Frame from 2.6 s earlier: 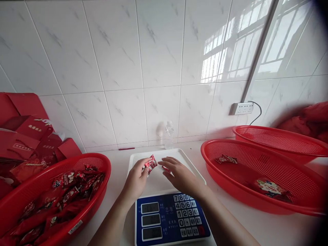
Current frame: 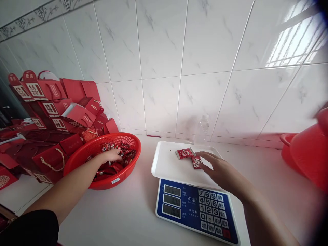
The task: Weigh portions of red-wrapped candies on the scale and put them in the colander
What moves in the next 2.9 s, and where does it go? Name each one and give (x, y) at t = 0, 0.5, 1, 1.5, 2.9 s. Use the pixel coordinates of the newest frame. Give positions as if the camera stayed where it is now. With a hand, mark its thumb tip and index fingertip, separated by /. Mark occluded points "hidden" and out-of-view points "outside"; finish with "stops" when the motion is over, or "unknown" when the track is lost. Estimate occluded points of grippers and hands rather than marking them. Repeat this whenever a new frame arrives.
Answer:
red candy packet with white edges: hidden hidden (130, 149) (175, 160) (179, 155)
left hand: (127, 157)/(126, 157) (123, 152)/(124, 149) (143, 141)/(142, 141) (192, 157)/(191, 154) (183, 159)/(182, 157)
right hand: (200, 162)/(193, 156) (199, 163)/(193, 157) (203, 160)/(198, 152) (208, 161)/(203, 150) (203, 168)/(196, 168)

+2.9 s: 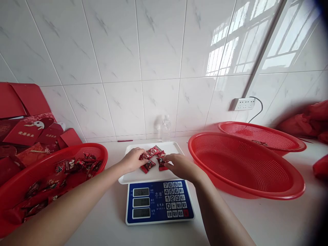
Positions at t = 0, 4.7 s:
left hand: (149, 160)/(149, 158) (89, 170)/(88, 168)
right hand: (165, 163)/(160, 164) (164, 164)/(159, 157)

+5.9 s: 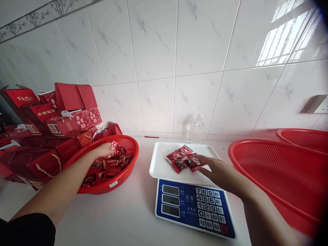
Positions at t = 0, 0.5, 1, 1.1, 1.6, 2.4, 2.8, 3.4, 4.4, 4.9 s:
small red and gold candy: hidden hidden hidden hidden (149, 132) (173, 143) (189, 151) hidden hidden hidden
bunch of red floral candy packets: (113, 148) (117, 150) (122, 152) (123, 153) (140, 131) (173, 147) (165, 148) (149, 142) (145, 143) (143, 141)
left hand: (119, 150)/(119, 151) (130, 156)/(129, 154) unknown
right hand: (197, 166)/(191, 157) (197, 167)/(190, 157) (200, 165)/(193, 154) (200, 165)/(193, 154) (204, 162)/(197, 151) (196, 165)/(188, 159) (189, 156)/(187, 162) (183, 160)/(181, 158) (188, 177)/(180, 160) (203, 165)/(199, 153)

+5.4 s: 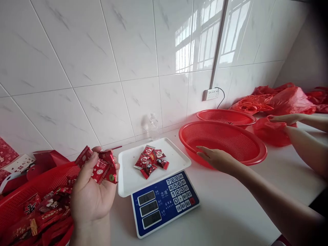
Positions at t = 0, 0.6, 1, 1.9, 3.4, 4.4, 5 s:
red and black candy packet: (162, 164) (163, 164) (194, 139) (232, 160) stops
red and black candy packet: (148, 169) (148, 169) (148, 169) (148, 169) (148, 169) (143, 173) hidden
small red and gold candy: (153, 159) (153, 159) (153, 159) (153, 159) (157, 151) hidden hidden
bunch of red floral candy packets: (98, 165) (93, 169) (95, 169) (100, 170) (102, 169) (103, 170) (107, 167)
left hand: (96, 154)/(99, 149) (89, 156)/(91, 152) (94, 156)/(95, 152) (101, 156)/(100, 152) (102, 155)/(102, 152) (104, 155)/(104, 152) (108, 154)/(107, 151)
right hand: (198, 152)/(197, 148) (161, 167)/(160, 161) (195, 141)/(192, 137) (171, 148)/(163, 146) (155, 152)/(156, 150) (137, 183)/(131, 167) (164, 150)/(164, 145)

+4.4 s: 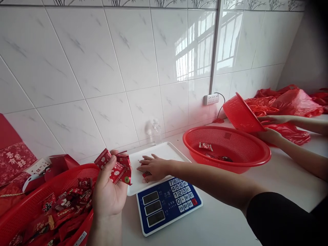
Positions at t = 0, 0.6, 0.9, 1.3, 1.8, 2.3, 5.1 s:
bunch of red floral candy packets: (115, 167) (118, 165) (125, 163) (140, 163) (146, 159) (139, 161) (147, 164)
left hand: (115, 154)/(115, 152) (118, 154)/(117, 151) (128, 152)/(126, 150) (145, 156)/(141, 148) (150, 157)/(147, 151) (145, 159)/(139, 150) (92, 201)/(90, 196)
right hand: (142, 183)/(137, 168) (167, 152)/(167, 148) (195, 144)/(196, 139) (149, 158)/(146, 153) (155, 148)/(154, 151) (161, 152)/(158, 147) (165, 162)/(156, 153)

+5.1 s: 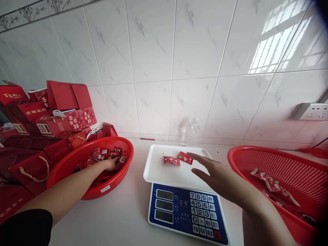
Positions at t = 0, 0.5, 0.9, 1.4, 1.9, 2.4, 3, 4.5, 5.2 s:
handful of red-wrapped candies: hidden (112, 156) (105, 142) (169, 164) (158, 166) (156, 165) (161, 163) (153, 159) (160, 164)
small dark red candy packet: hidden hidden hidden (177, 161) (195, 158) (198, 166) stops
red candy packet with gold ends: hidden hidden hidden hidden (160, 178) (157, 176) (169, 171) (175, 165) (179, 166)
left hand: (119, 165)/(119, 161) (117, 158)/(115, 157) (113, 135)/(111, 139) (179, 165)/(175, 163) (165, 153)/(161, 158) (156, 149)/(157, 155) (165, 157)/(161, 158) (160, 154)/(154, 151) (166, 160)/(163, 152)
right hand: (193, 169)/(185, 153) (193, 169)/(184, 154) (191, 170)/(183, 155) (176, 160)/(174, 159) (197, 152)/(198, 162) (164, 171)/(164, 158) (169, 167)/(166, 158) (177, 173)/(170, 166) (192, 160)/(187, 157)

